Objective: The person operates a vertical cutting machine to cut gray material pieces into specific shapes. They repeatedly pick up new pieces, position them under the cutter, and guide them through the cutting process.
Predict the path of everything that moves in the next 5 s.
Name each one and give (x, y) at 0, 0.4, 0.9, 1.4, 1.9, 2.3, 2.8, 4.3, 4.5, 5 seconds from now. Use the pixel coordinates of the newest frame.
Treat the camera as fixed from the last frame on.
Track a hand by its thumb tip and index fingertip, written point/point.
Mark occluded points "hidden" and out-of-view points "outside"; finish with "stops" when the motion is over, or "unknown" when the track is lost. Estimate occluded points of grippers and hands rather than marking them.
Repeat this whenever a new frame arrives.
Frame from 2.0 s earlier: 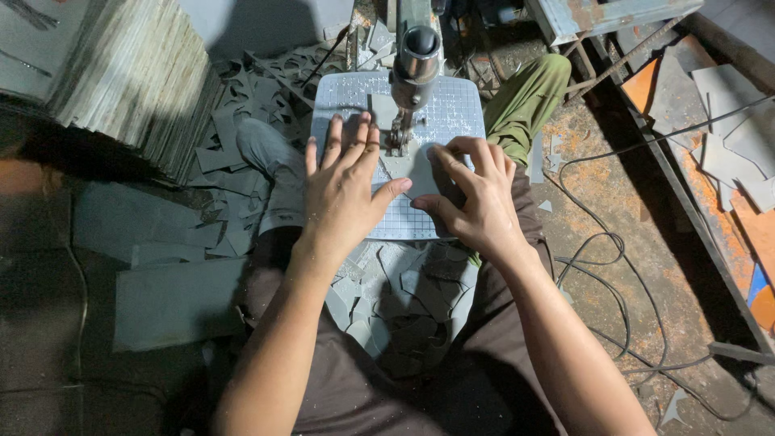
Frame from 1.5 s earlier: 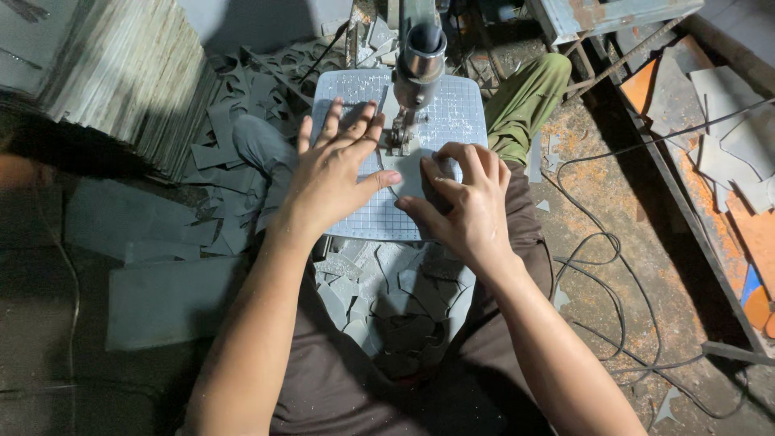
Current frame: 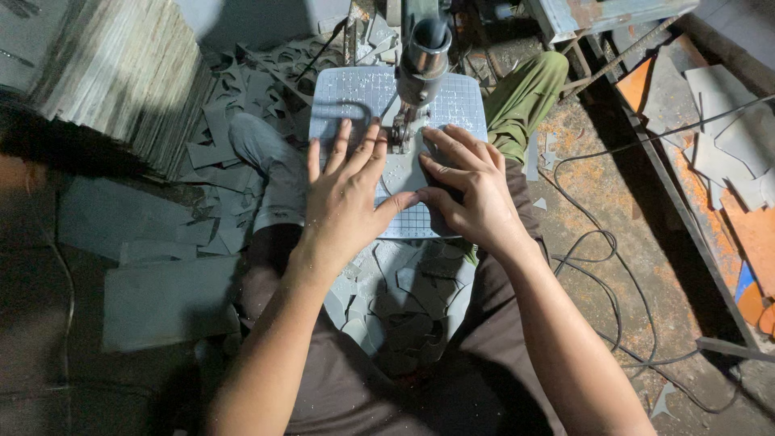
flat gray cut piece: (406, 166) (406, 163) (405, 158) (405, 156) (407, 149) (410, 145) (413, 138) (416, 129) (417, 128) (419, 121)
left hand: (412, 196)/(379, 132) (407, 195)/(381, 135) (405, 194)/(383, 125) (405, 191)/(379, 153) (405, 186)/(380, 150) (400, 183)/(381, 147) (392, 178)/(379, 141) (387, 166)/(382, 125) (386, 164)/(383, 125) (386, 159)/(386, 125)
right hand: (420, 199)/(419, 161) (418, 195)/(422, 157) (412, 194)/(425, 141) (415, 187)/(422, 135) (429, 160)/(423, 131) (431, 160)/(423, 132) (433, 161)/(426, 134) (435, 159)/(430, 130) stops

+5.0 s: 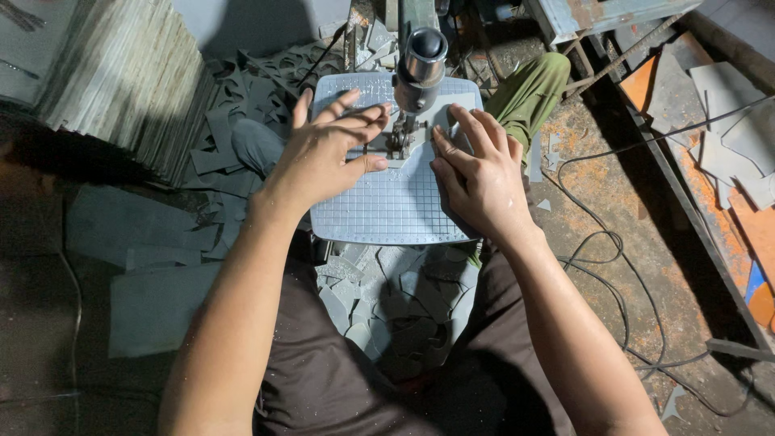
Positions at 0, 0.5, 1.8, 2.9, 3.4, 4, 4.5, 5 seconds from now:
flat gray cut piece: (418, 128) (418, 126) (416, 113) hidden hidden hidden hidden hidden
left hand: (386, 167)/(386, 133) (386, 164)/(385, 138) (366, 124)/(379, 106) (381, 272)/(376, 260) (398, 308)/(398, 297) (401, 315)/(392, 305) (399, 295)/(399, 280) (413, 283)/(416, 264)
right hand: (436, 166)/(432, 137) (437, 166)/(434, 137) (435, 159)/(442, 125) (441, 252)/(438, 226) (441, 209)/(448, 207) (432, 205)/(445, 203) (443, 213)/(448, 201) (454, 282)/(447, 275)

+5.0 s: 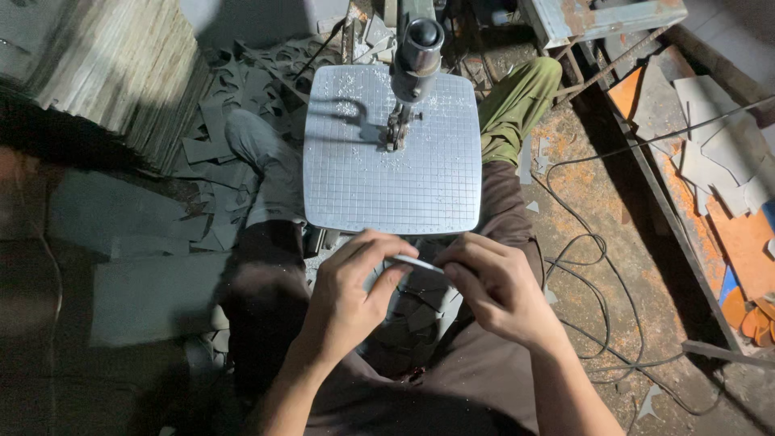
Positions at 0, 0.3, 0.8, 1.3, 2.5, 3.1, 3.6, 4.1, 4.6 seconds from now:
curved gray strip piece: (419, 264) (435, 255) (426, 208) (410, 190) (408, 165) stops
left hand: (404, 270)/(408, 251) (432, 223)/(430, 183) (399, 244)/(410, 208) (384, 219)/(386, 193) (385, 187)/(383, 165) (383, 184)/(384, 164) (380, 177)/(383, 158) (378, 172)/(381, 154) (413, 211)/(377, 159)
right hand: (445, 271)/(438, 264) (450, 251)/(448, 248) (454, 232)/(440, 229) (437, 182)/(440, 154) (419, 186)/(442, 137) (416, 185)/(443, 141) stops

